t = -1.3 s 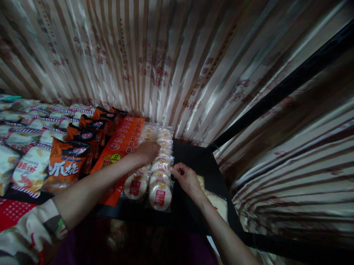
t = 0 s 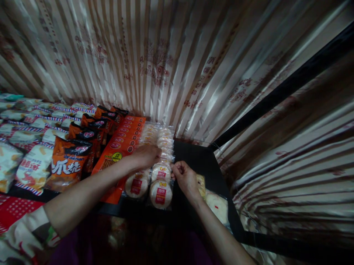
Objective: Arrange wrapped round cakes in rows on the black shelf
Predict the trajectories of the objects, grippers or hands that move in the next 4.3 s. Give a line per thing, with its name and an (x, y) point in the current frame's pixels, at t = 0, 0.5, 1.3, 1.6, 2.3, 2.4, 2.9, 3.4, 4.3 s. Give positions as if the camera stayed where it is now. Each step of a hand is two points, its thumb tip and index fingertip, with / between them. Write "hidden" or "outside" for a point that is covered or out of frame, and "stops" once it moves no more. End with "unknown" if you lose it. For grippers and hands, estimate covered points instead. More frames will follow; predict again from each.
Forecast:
wrapped round white cake with red label: (161, 194) (161, 194) (161, 188) (160, 189) (162, 186) (162, 186) (163, 188) (162, 187) (161, 186)
left hand: (159, 159)/(158, 159) (159, 159)/(158, 160) (158, 159)/(159, 160) (162, 164)/(161, 163) (162, 195)/(165, 179) (162, 196)/(164, 179) (162, 196)/(164, 180) (161, 197)/(165, 181) (160, 194)/(163, 178)
right hand: (172, 164)/(174, 170) (172, 173)/(178, 181) (171, 175)/(173, 179) (171, 175)/(173, 179) (171, 174)/(173, 178) (173, 172)/(174, 177) (185, 140)/(179, 136) (182, 135)/(173, 132) (182, 135)/(172, 132)

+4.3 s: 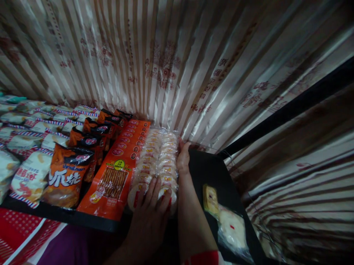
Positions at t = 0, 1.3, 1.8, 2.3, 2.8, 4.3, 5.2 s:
left hand: (166, 210)/(170, 192) (164, 210)/(168, 191) (165, 211)/(168, 192) (166, 212)/(169, 194) (166, 213)/(169, 194) (162, 215)/(166, 207) (164, 225)/(171, 216)
right hand: (189, 142)/(178, 138) (190, 145)/(177, 140) (188, 146)/(177, 141) (185, 147)/(177, 142) (195, 153)/(183, 145) (175, 195)/(179, 182) (174, 203)/(178, 187)

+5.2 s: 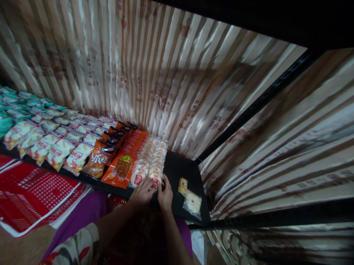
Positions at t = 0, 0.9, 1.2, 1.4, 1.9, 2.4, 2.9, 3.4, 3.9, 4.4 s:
wrapped round white cake with red label: (192, 202) (192, 202) (193, 200) (185, 205) (169, 210) (159, 216) (154, 220) (146, 231) (142, 221) (142, 214)
left hand: (153, 190)/(157, 188) (148, 224)/(154, 218) (148, 234)/(158, 231) (148, 237)/(157, 235) (151, 234)/(157, 236) (148, 218)/(153, 211) (142, 224)/(143, 204) (137, 243)/(138, 235) (137, 228)/(135, 224) (135, 221)/(135, 220)
right hand: (160, 182)/(164, 175) (168, 186)/(171, 177) (186, 201)/(189, 194) (174, 214)/(186, 202) (173, 225)/(171, 207) (163, 219)/(160, 210) (159, 221)/(155, 210) (145, 231)/(144, 227) (147, 228)/(146, 220) (146, 224)/(145, 215)

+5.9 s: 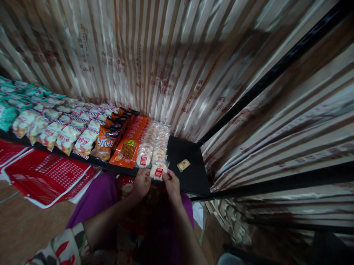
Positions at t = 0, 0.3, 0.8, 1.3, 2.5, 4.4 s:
left hand: (147, 177)/(152, 173) (149, 175)/(153, 169) (149, 174)/(153, 170) (151, 177)/(156, 172) (154, 179)/(159, 173) (131, 193)/(134, 191)

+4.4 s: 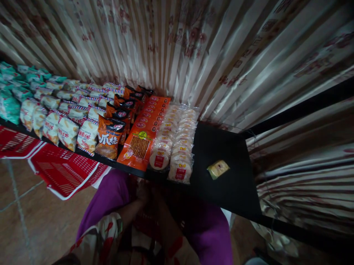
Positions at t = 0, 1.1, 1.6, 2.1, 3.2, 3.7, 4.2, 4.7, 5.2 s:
wrapped round white cake with red label: hidden hidden hidden hidden (151, 219) (152, 213) (152, 200) (152, 191) (153, 183)

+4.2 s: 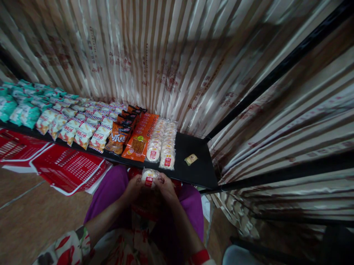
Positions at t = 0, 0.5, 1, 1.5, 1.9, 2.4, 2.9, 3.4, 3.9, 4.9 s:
wrapped round white cake with red label: (150, 178) (150, 173) (151, 168) (151, 164) (152, 161) (152, 160) stops
left hand: (147, 180)/(146, 181) (145, 175)/(146, 174) (145, 170)/(145, 170) (146, 166)/(146, 167) (147, 162)/(147, 165) (147, 161)/(147, 161) (148, 161)/(147, 159) (148, 161)/(147, 157) (149, 161)/(147, 154) (150, 163)/(147, 155)
right hand: (154, 179)/(153, 176) (154, 177)/(153, 173) (156, 171)/(158, 167) (156, 172)/(157, 165) (155, 171)/(156, 164) (154, 172)/(155, 163) (154, 172)/(155, 162) (154, 173)/(154, 163) (155, 174)/(154, 164) (168, 166)/(172, 158)

